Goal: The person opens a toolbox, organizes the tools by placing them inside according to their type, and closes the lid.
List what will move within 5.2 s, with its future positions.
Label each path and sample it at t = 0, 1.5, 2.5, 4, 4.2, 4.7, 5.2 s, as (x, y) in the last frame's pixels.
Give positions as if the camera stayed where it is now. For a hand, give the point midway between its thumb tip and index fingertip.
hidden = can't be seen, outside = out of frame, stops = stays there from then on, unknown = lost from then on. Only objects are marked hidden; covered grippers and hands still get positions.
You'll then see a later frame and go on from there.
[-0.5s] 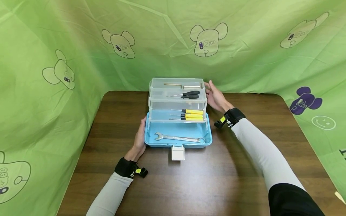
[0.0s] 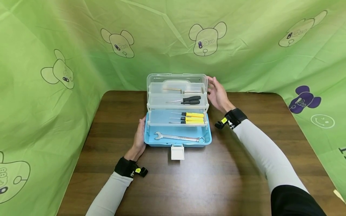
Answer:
blue plastic toolbox with clear lid: (177, 116) (178, 118) (179, 123) stops
right hand: (213, 76) (205, 86) (206, 110) (204, 135) (204, 135) (197, 156) (192, 158)

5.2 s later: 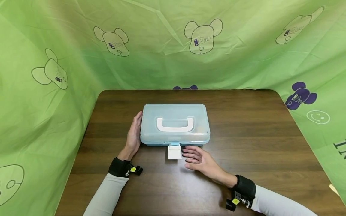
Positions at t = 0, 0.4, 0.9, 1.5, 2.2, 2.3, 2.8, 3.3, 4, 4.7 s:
left hand: (141, 114) (142, 108) (148, 108) stops
right hand: (189, 157) (187, 155) (183, 156) (182, 155) (179, 148) (180, 147) (181, 144) stops

